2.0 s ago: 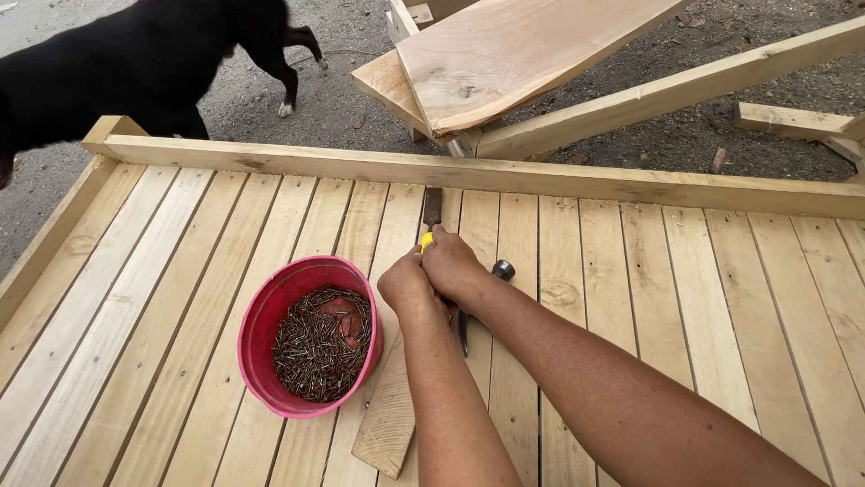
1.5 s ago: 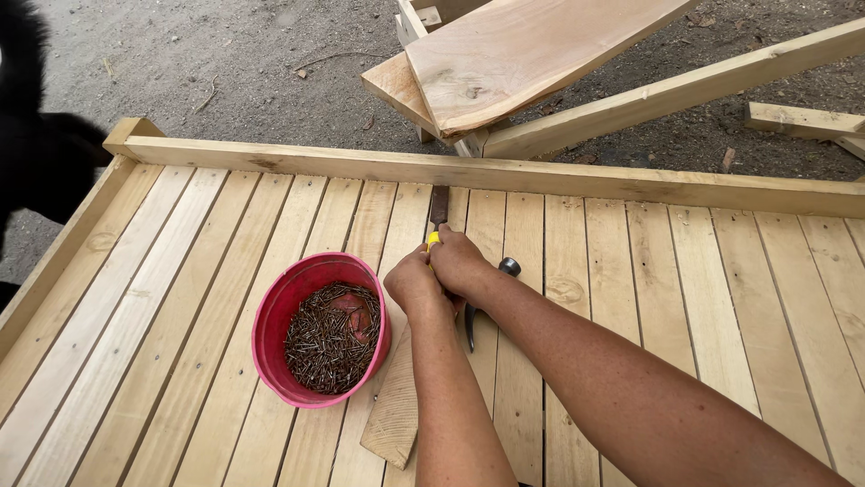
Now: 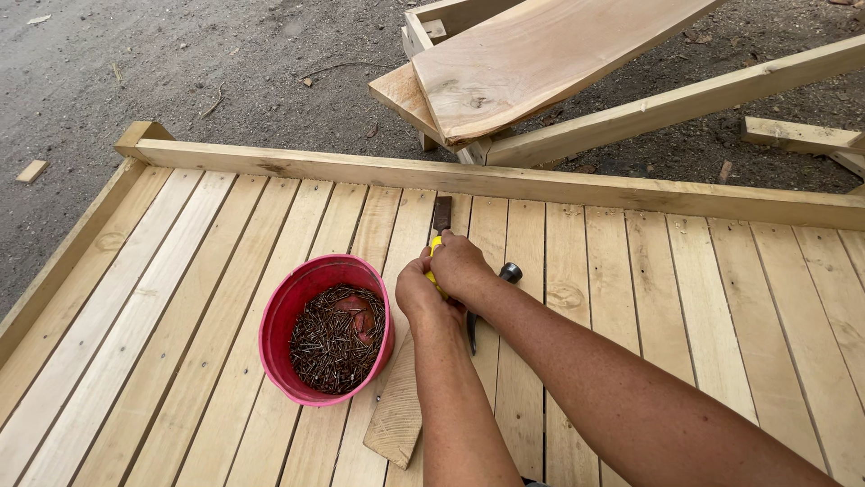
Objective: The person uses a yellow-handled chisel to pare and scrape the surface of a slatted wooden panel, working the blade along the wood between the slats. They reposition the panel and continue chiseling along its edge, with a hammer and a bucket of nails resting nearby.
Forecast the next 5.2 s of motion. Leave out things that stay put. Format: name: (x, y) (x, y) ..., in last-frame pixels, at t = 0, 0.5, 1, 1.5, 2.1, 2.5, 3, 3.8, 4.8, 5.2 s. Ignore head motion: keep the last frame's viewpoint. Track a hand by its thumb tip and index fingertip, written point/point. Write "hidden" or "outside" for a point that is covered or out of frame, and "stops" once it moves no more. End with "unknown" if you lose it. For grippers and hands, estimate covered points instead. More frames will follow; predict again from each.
yellow-handled chisel: (437, 246) (437, 243) (435, 243) (441, 242) (445, 242) (441, 245) (435, 244) (446, 243) (442, 244) (459, 243)
left hand: (427, 261)/(434, 249) (426, 255)/(434, 249) (421, 257)/(433, 247) (430, 255)/(433, 247) (435, 252)/(433, 240) (429, 254)/(431, 248) (421, 258)/(428, 246) (438, 252)/(437, 242) (430, 259)/(431, 244) (452, 256)/(452, 248)
right hand: (441, 247)/(448, 233) (439, 245)/(444, 233) (433, 241)/(442, 227) (443, 243)/(450, 227) (448, 244)/(453, 230) (444, 245)/(449, 230) (438, 247)/(444, 230) (452, 240)/(453, 227) (445, 245)/(452, 231) (466, 244)/(469, 232)

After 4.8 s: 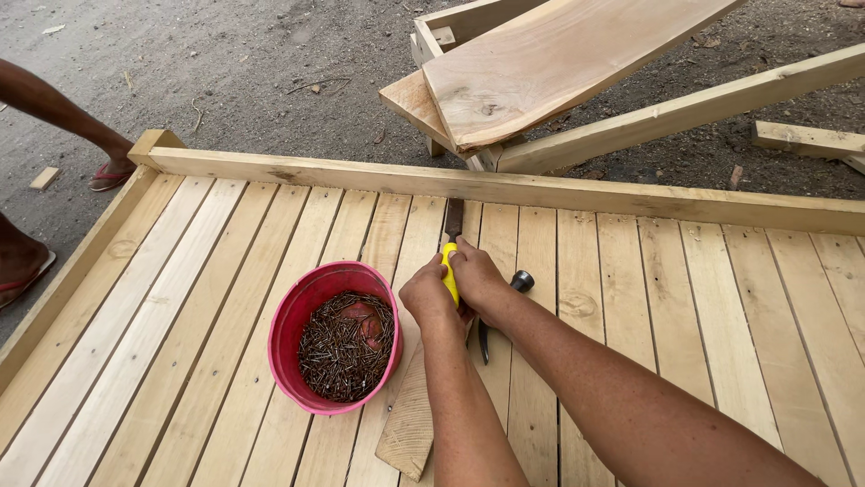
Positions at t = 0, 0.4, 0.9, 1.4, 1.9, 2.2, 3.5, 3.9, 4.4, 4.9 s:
yellow-handled chisel: (450, 250) (468, 249) (475, 247) (521, 260) (496, 247) (498, 229) (491, 265) (492, 261) (499, 270) (507, 267)
left hand: (439, 265)/(439, 250) (461, 262)/(461, 254) (469, 256)/(467, 249) (484, 258)/(490, 269) (458, 257)/(454, 246) (455, 259)/(451, 247) (465, 258)/(471, 258) (480, 255)/(488, 263) (471, 260)/(475, 263) (474, 276)/(474, 278)
right hand: (453, 251)/(460, 237) (474, 250)/(477, 237) (479, 245)/(479, 235) (531, 274)/(529, 258) (502, 252)/(500, 239) (503, 233)/(502, 223) (496, 283)/(497, 251) (495, 276)/(491, 256) (503, 288)/(506, 261) (509, 277)/(504, 269)

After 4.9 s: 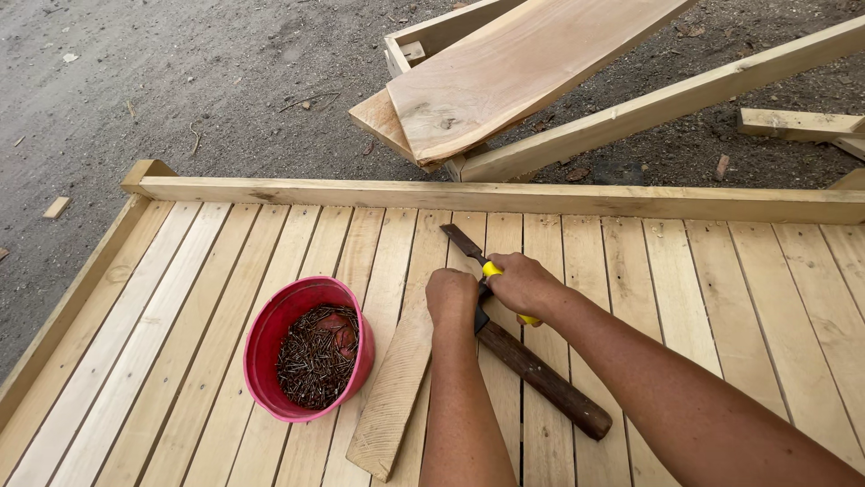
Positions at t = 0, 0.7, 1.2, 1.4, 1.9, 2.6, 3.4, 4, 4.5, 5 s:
yellow-handled chisel: (491, 271) (441, 295) (426, 311) (413, 314) (452, 290) (476, 297) (504, 254) (459, 274) (445, 275) (450, 275)
short wooden plank offcut: (401, 376) (401, 376) (401, 376) (409, 353) (407, 368) (422, 386) stops
left hand: (462, 280)/(464, 282) (439, 280)/(445, 295) (428, 311)/(426, 317) (413, 309)/(412, 325) (436, 278)/(428, 284) (391, 291)/(382, 293) (432, 269)/(398, 243) (408, 270)/(386, 247) (414, 274)/(390, 249) (415, 273)/(389, 248)
right hand: (492, 280)/(488, 272) (454, 302)/(452, 288) (435, 349)/(429, 349) (425, 355)/(417, 356) (455, 315)/(463, 279) (482, 319)/(488, 287) (512, 266)/(505, 250) (459, 286)/(461, 255) (441, 289)/(453, 256) (444, 289)/(456, 256)

